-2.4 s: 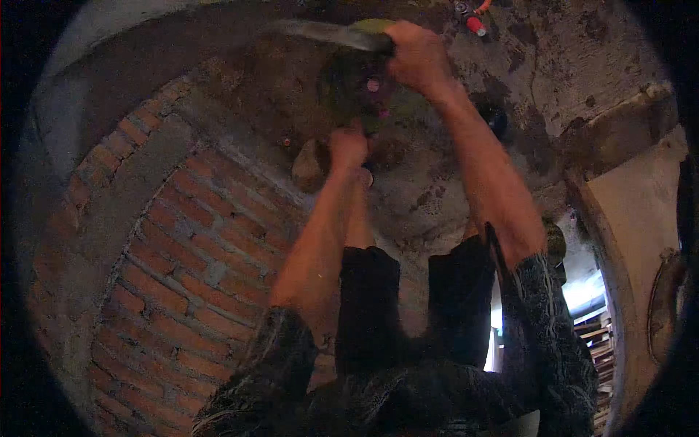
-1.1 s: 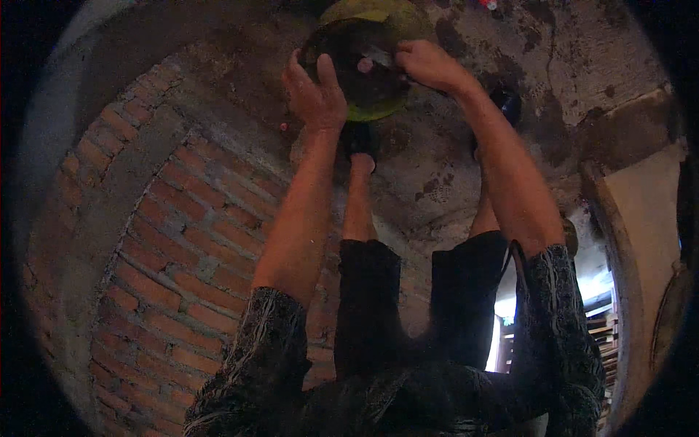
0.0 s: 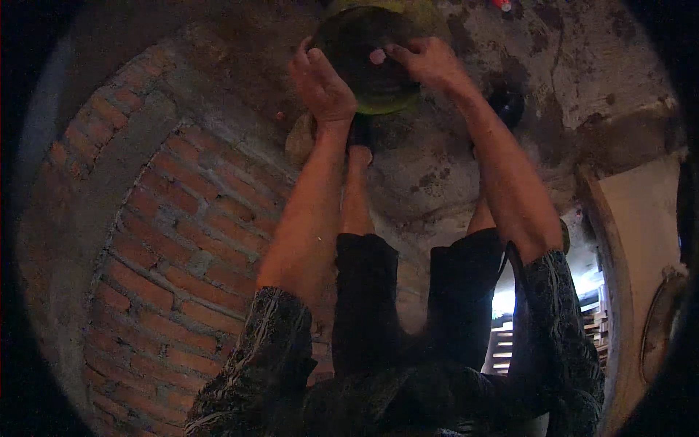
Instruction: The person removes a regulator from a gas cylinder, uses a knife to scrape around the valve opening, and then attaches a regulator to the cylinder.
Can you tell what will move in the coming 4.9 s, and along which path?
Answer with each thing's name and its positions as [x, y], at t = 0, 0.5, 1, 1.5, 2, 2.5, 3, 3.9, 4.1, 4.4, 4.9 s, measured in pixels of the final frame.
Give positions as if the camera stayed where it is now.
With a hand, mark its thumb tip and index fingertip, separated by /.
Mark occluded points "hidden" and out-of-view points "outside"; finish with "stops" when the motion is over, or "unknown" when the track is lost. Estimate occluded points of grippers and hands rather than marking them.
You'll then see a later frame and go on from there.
green gas cylinder: [375, 52] [372, 56] [380, 55] [393, 56] [418, 49] stops
knife with dark handle: [402, 59] [402, 66] [417, 77] [422, 87] [450, 104] [454, 112] [464, 114] [458, 114] [467, 117] [487, 139] [545, 259]
small pink valve cap: [378, 56] [378, 56] [378, 56] [378, 56] [400, 59] hidden hidden hidden [374, 129] [426, 179] hidden
left hand: [317, 53]/[309, 40] [304, 62]/[306, 46] [312, 63]/[310, 47] [315, 64]/[308, 53] [386, 65]/[399, 52] [391, 62]/[403, 56] [372, 59]/[378, 60] [356, 59]/[364, 50] [373, 135]/[353, 124] [433, 188]/[407, 185] [389, 278]/[364, 269]
right hand: [388, 52]/[404, 58] [385, 58]/[399, 71] [404, 65]/[410, 74] [420, 82]/[431, 100] [452, 100]/[461, 120] [461, 114]/[467, 134] [471, 113]/[477, 136] [465, 116]/[475, 138] [473, 116]/[485, 138] [487, 132]/[485, 151] [539, 271]/[541, 254]

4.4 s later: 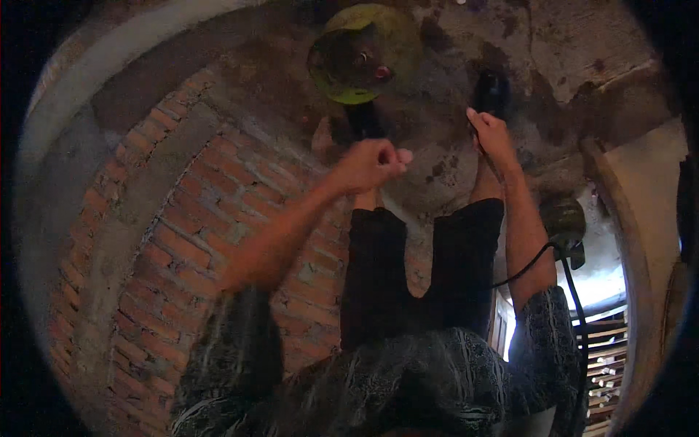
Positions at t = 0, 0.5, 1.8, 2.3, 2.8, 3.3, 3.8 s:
knife with dark handle: [472, 118] [555, 237] hidden hidden hidden hidden hidden
left hand: [409, 163]/[392, 164] [371, 240]/[355, 236] [508, 248]/[481, 225] [452, 259]/[433, 257] [477, 235]/[472, 242] [494, 271]/[491, 281] [445, 252]/[438, 243]
right hand: [468, 111]/[474, 130] [547, 250]/[552, 233] unknown

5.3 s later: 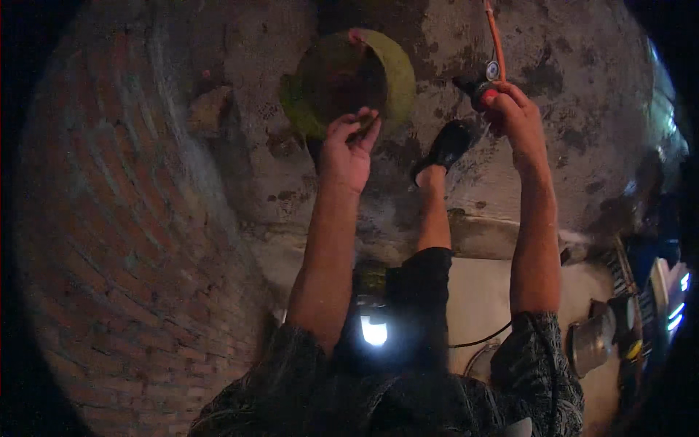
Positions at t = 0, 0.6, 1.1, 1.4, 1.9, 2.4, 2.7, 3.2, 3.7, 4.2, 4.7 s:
green gas cylinder: [349, 85] [313, 129] [275, 130] [255, 141] [301, 114] [320, 110] [321, 108] [275, 122] [287, 99] [282, 104] [298, 115]
red and black gas regulator with orange hose: [485, 92] [190, 260] [164, 221] [164, 220] [164, 234] [208, 198] [211, 162] [249, 155] [327, 97] [278, 127] [297, 103]
left hand: [362, 129]/[360, 124] [345, 152]/[340, 145] [311, 123]/[308, 120] [309, 135]/[303, 127] [334, 120]/[347, 122] [352, 117]/[371, 120] [366, 121]/[361, 124] [294, 124]/[284, 99] [316, 15]/[323, 31] [260, 84]/[271, 75] [335, 81]/[325, 84]
right hand: [495, 95]/[489, 87] [391, 67]/[396, 71] [318, 80]/[332, 83] [320, 97]/[328, 98] [318, 98]/[335, 99] [325, 80]/[344, 77] [326, 49]/[341, 55] [410, 55]/[413, 57] [464, 33]/[459, 27] [440, 27]/[438, 25] [452, 8]/[451, 12]

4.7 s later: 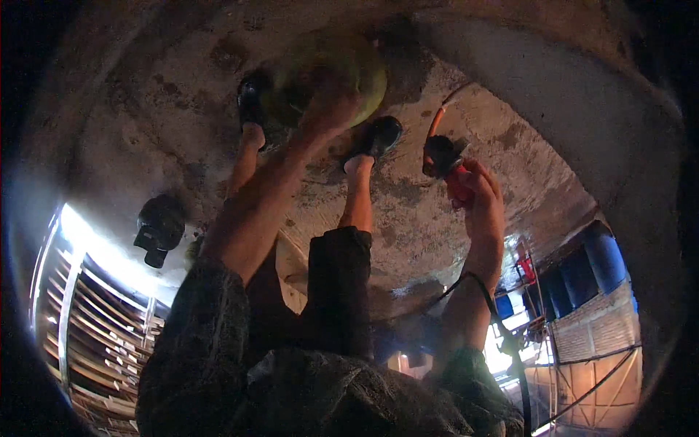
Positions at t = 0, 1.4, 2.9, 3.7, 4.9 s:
green gas cylinder: [328, 79] [320, 65] [336, 60] stops
red and black gas regulator with orange hose: [450, 170] [372, 89] [356, 79] [342, 83] [348, 88]
left hand: [358, 87]/[343, 74] [292, 64]/[289, 36] [334, 85]/[345, 56] [338, 96]/[335, 68] [330, 97]/[337, 70]
right hand: [472, 174]/[463, 164] [370, 78]/[376, 89] [419, 95]/[402, 98] [380, 94]/[382, 89] [340, 91]/[359, 80]

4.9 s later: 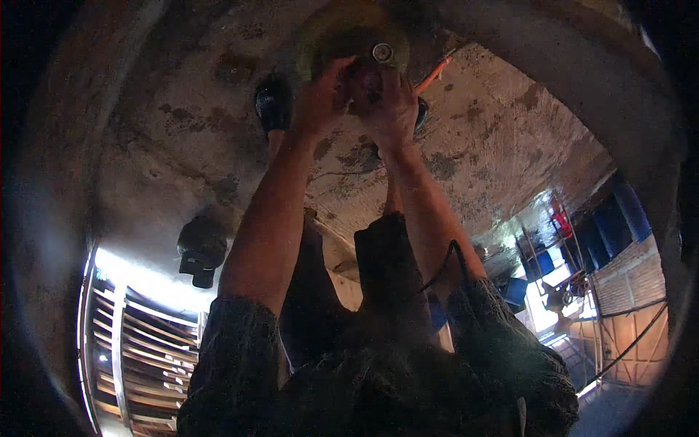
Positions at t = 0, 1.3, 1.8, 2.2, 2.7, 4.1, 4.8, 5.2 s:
green gas cylinder: [353, 50] [343, 67] [343, 59] [339, 55] [344, 57] [348, 54] [366, 57] [355, 58]
left hand: [352, 91]/[352, 63] [334, 101]/[328, 115] [338, 99]/[353, 116] [356, 82]/[349, 89] [366, 94]/[357, 98] [363, 82]/[357, 80] [376, 95]/[372, 88] [370, 90]/[364, 85]
right hand: [360, 83]/[377, 68] [369, 98]/[376, 66] [354, 89]/[368, 60] [352, 49]/[373, 52] [370, 54]/[378, 65] [375, 53]/[382, 60] [383, 55]/[390, 62] [385, 55]/[391, 59]

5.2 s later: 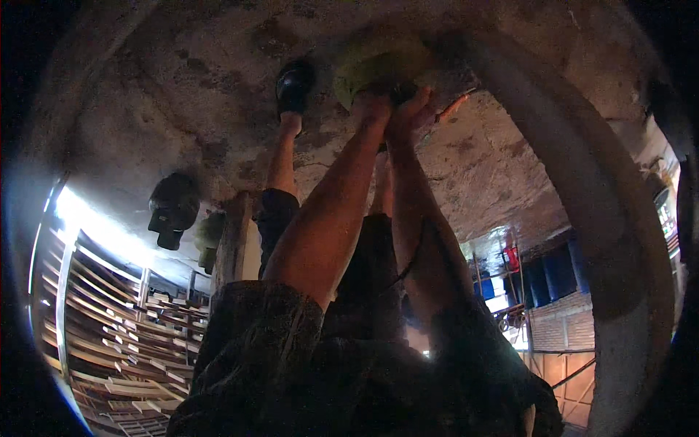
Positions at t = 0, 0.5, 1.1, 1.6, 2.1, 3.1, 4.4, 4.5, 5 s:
green gas cylinder: [382, 68] [383, 65] [390, 65] [390, 69] [384, 75] [367, 77] [391, 92] stops
red and black gas regulator with orange hose: [402, 94] [407, 93] [405, 97] [396, 108] [385, 106] [384, 107] [401, 114] [418, 114] [402, 115]
left hand: [385, 101]/[380, 94] [382, 99]/[375, 91] [383, 103]/[372, 94] [378, 101]/[368, 94] [359, 102]/[369, 80] [354, 123]/[347, 107] [365, 124]/[354, 123] [373, 127]/[359, 123] [385, 108]/[389, 109]
right hand: [426, 87]/[424, 88] [433, 86]/[432, 86] [431, 92]/[431, 87] [433, 118]/[431, 111] [413, 111]/[414, 98] [376, 113]/[383, 87] [406, 125]/[401, 92] [406, 131]/[411, 99] [401, 124]/[410, 110]

